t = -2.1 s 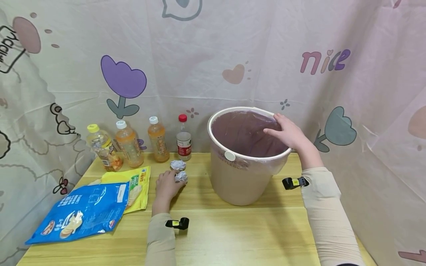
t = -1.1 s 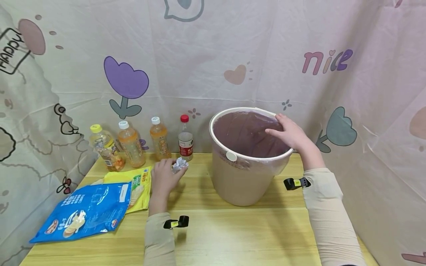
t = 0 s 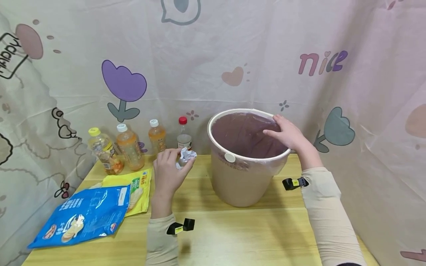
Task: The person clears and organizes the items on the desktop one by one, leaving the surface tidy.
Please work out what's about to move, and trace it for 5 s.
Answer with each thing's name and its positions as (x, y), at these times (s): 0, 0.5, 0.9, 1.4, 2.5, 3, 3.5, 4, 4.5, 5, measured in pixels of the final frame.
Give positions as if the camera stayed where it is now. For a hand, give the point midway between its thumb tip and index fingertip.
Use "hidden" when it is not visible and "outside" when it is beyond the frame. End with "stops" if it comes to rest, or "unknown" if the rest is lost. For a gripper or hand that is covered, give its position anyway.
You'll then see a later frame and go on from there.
crumpled white paper ball: (188, 155) (192, 145) (199, 132) (213, 122) (239, 119) (240, 128) (241, 130) hidden hidden hidden
left hand: (183, 156) (188, 145) (196, 133) (209, 123) (236, 119) (237, 128) (237, 130) (238, 129) (235, 121) (225, 123)

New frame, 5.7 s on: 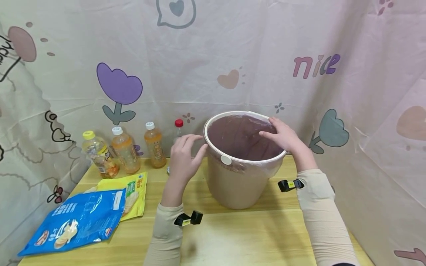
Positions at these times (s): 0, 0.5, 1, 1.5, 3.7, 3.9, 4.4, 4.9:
crumpled white paper ball: (169, 170) (169, 170) (169, 170) (169, 170) (181, 171) stops
left hand: (199, 142) (187, 152) (179, 157) (175, 163) (176, 173) stops

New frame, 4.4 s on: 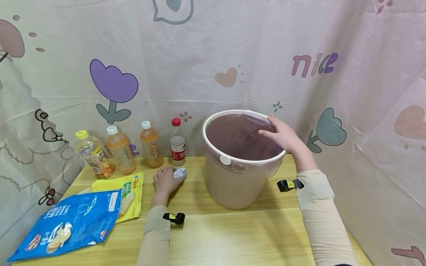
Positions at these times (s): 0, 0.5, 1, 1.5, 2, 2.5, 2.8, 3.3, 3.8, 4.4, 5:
crumpled white paper ball: (180, 174) (179, 172) (178, 165) (177, 158) (177, 154) (182, 148) (184, 141) (191, 129) (205, 121) (229, 122) (237, 123)
left hand: (174, 175) (174, 173) (172, 167) (171, 160) (172, 157) (175, 150) (178, 143) (185, 131) (199, 123) (223, 123) (233, 124)

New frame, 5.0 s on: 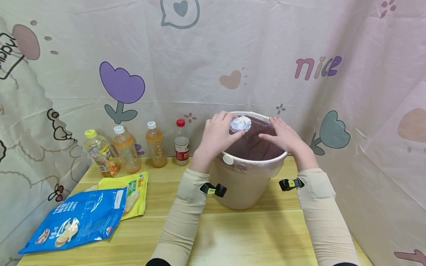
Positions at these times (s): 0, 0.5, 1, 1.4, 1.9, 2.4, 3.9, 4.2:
crumpled white paper ball: (240, 124) (240, 130) (240, 133) (240, 138) hidden hidden hidden hidden
left hand: (236, 125) (237, 130) (237, 133) (237, 132) (236, 127) (227, 125) (165, 172) (150, 178)

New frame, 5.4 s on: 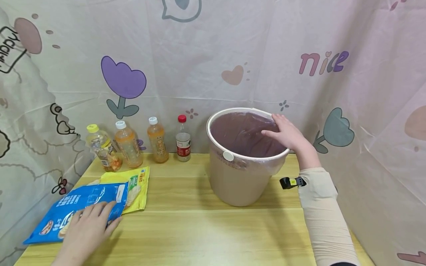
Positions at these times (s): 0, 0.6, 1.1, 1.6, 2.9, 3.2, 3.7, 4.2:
blue snack bag: (80, 211) (80, 211) (80, 211) (79, 210) (77, 209) (78, 203) (83, 196) (94, 188)
left hand: (111, 214) (113, 215) (112, 215) (112, 215) (104, 208) (103, 204) (105, 198) (109, 194)

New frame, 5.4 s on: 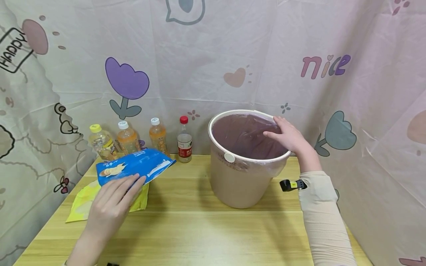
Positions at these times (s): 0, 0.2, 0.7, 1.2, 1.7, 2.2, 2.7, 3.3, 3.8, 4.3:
blue snack bag: (134, 168) (138, 165) (146, 157) (156, 144) (173, 135) (197, 136) (212, 141) (228, 151) (234, 149) (238, 147)
left hand: (135, 185) (137, 183) (141, 176) (150, 164) (164, 156) (187, 156) (198, 160) (202, 158) (205, 150) (211, 148)

